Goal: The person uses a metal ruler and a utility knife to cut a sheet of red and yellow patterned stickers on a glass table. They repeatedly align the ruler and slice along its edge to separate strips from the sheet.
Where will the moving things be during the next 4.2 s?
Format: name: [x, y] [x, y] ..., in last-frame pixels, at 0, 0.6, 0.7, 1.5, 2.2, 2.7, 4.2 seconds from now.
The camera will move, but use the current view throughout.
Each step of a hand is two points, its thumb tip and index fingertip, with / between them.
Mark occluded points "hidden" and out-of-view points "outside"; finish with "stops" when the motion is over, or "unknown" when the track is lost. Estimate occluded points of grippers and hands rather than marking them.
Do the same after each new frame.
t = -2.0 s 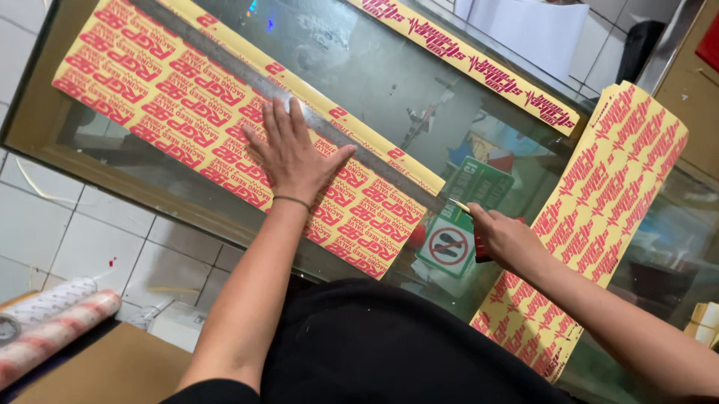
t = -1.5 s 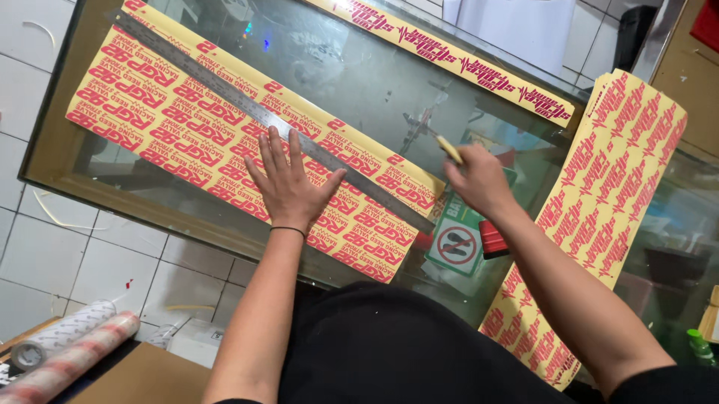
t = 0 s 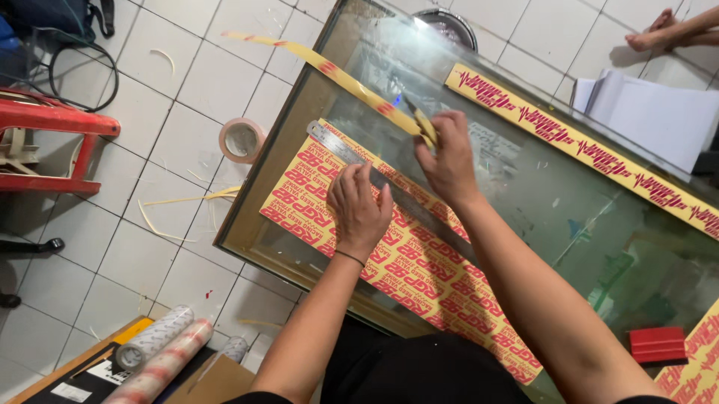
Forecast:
metal ruler: [418, 213] [437, 242] [440, 243] [443, 239] [443, 235] [441, 233] [448, 242]
yellow utility knife: [425, 123] [548, 346] [549, 347] [547, 355] stops
thin yellow offcut strip: [334, 74] [286, 92] hidden hidden hidden hidden hidden
left hand: [385, 188]/[370, 164] [366, 185]/[343, 178] [364, 187]/[340, 176] [375, 187]/[338, 155] [373, 186]/[328, 154] [372, 185]/[328, 155] [364, 184]/[315, 152]
right hand: [419, 138]/[427, 129] [556, 337]/[562, 318] [557, 337]/[562, 319] [561, 341]/[567, 330] [563, 341]/[575, 326] [561, 341]/[573, 325] [560, 338]/[564, 325]

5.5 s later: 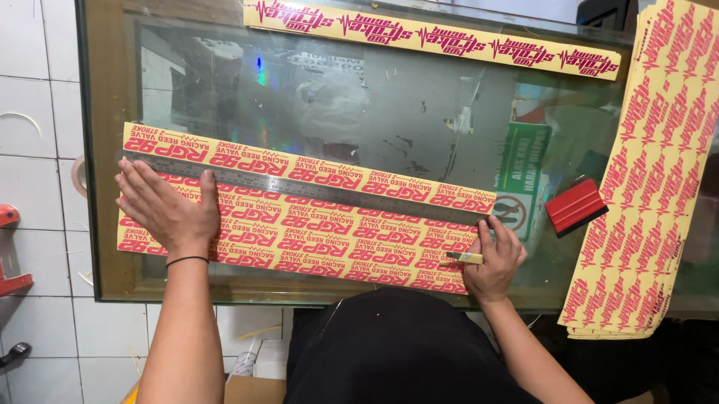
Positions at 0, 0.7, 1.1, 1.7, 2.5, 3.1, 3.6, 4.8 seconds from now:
metal ruler: [306, 191] [309, 190] [316, 190] [284, 191] [296, 197] [308, 188] [312, 192] [335, 199]
yellow utility knife: [467, 258] [469, 257] [490, 240] [159, 143] [184, 160] [269, 171] [259, 168] [360, 192]
left hand: [206, 171]/[134, 161] [212, 172]/[137, 160] [226, 178]/[130, 160] [217, 181]/[140, 161] [202, 180]/[139, 158] [237, 169]/[137, 155] [329, 193]/[244, 179] [368, 214]/[316, 200]
right hand: [478, 241]/[479, 223] [479, 236]/[477, 222] [488, 239]/[483, 224] [190, 153]/[153, 135] [214, 176]/[187, 158] [291, 174]/[266, 165] [285, 159]/[255, 166] [382, 194]/[356, 193]

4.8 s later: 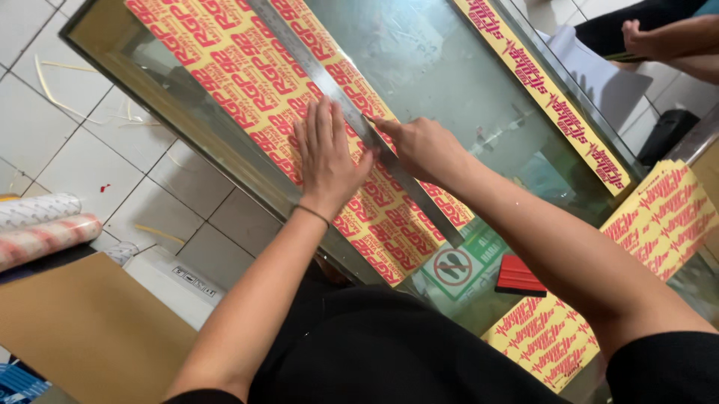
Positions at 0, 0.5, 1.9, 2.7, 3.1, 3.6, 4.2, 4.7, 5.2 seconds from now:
metal ruler: [354, 118] [361, 124] [365, 128] [325, 100] [325, 105] [320, 117] [345, 110] [344, 103] [342, 93]
yellow utility knife: [380, 126] [380, 126] [479, 250] [374, 90] [421, 83] [417, 251] [443, 242] [438, 254] [439, 251]
red and yellow RGP sticker sheet: [320, 132] [320, 132] [320, 132] [320, 132] [320, 132] [314, 130] [335, 117] [334, 95] [349, 80]
RGP sticker strip: hidden hidden [380, 114] [379, 54] [385, 10] outside stops
left hand: [370, 154]/[339, 104] [414, 189]/[358, 128] [409, 187]/[359, 127] [350, 152]/[321, 102] [308, 89]/[281, 44] [235, 2]/outside [266, 12]/outside [274, 15]/outside [274, 6]/outside
right hand: [397, 141]/[374, 127] [388, 151]/[376, 129] [494, 274]/[477, 249] [371, 108]/[378, 88] [418, 102]/[425, 91] [412, 257]/[434, 239] [437, 248]/[456, 230] [448, 247]/[458, 234] [456, 247]/[462, 237]

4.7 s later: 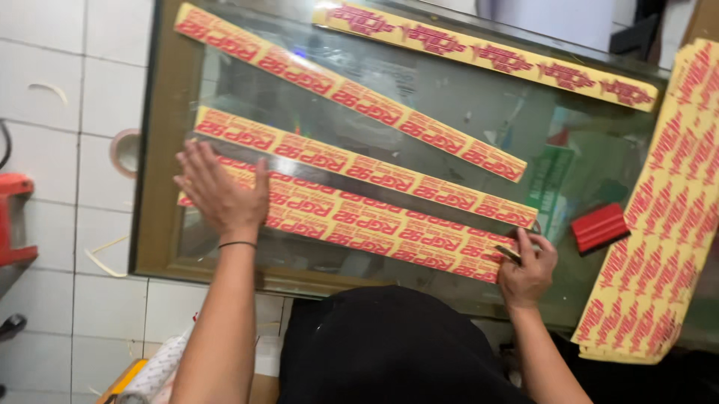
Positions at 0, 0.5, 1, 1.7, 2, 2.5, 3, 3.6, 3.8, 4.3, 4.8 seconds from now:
metal ruler: [362, 187] [358, 187] [358, 185] [377, 191] [381, 192] [380, 191] [361, 186] [364, 187] [372, 190] stops

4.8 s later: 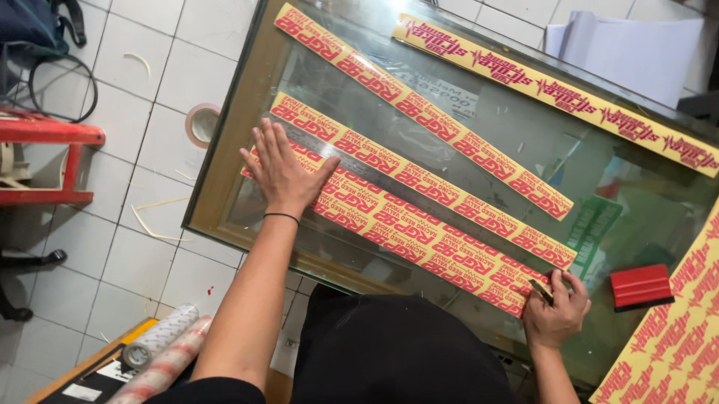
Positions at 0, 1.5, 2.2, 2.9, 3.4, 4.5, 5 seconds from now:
metal ruler: [418, 200] [398, 188] [413, 196] [415, 202] [420, 200] [427, 207] [431, 207]
yellow utility knife: [543, 292] [295, 119] [372, 166] [367, 159] [371, 165] [433, 196] [432, 196]
left hand: [338, 157]/[273, 124] [339, 155]/[278, 121] [344, 153]/[276, 117] [415, 198]/[347, 167] [410, 197]/[347, 166] [473, 231]/[407, 197] [483, 240]/[406, 197]
right hand: [546, 289]/[555, 270] [314, 125]/[314, 123] [390, 177]/[389, 174] [389, 165]/[394, 168] [397, 173]/[386, 167] [456, 211]/[455, 201] [453, 207]/[453, 202]

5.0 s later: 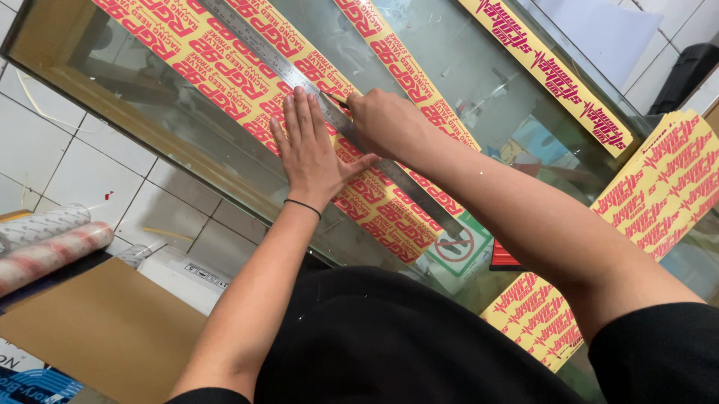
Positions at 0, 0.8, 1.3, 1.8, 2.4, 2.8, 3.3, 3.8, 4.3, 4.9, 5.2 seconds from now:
metal ruler: [337, 116] [339, 118] [343, 124] [342, 122] [328, 125] [306, 118] [294, 102] [300, 115] [300, 115] [287, 101] [301, 115]
yellow utility knife: [339, 101] [344, 110] [408, 170] [469, 228] [481, 220] [414, 149] [401, 146] [401, 135] [420, 68] [417, 236] [422, 266]
RGP sticker strip: hidden hidden hidden [347, 107] [347, 107] [316, 84] [314, 76] [281, 17] outside outside outside
left hand: [382, 163]/[312, 97] [357, 153]/[314, 96] [385, 156]/[310, 91] [386, 157]/[311, 92] [368, 169]/[306, 103] [361, 178]/[300, 114] [329, 163]/[302, 113] outside outside [200, 40]/outside [227, 53]/[192, 12]
right hand: [358, 118]/[363, 117] [347, 159]/[360, 123] [418, 189]/[419, 181] [486, 246]/[471, 226] [485, 236]/[485, 225] [403, 167]/[417, 139] [388, 169]/[407, 161] [382, 158]/[394, 138] [406, 85]/[430, 65] [420, 218]/[423, 205] [420, 250]/[433, 234]

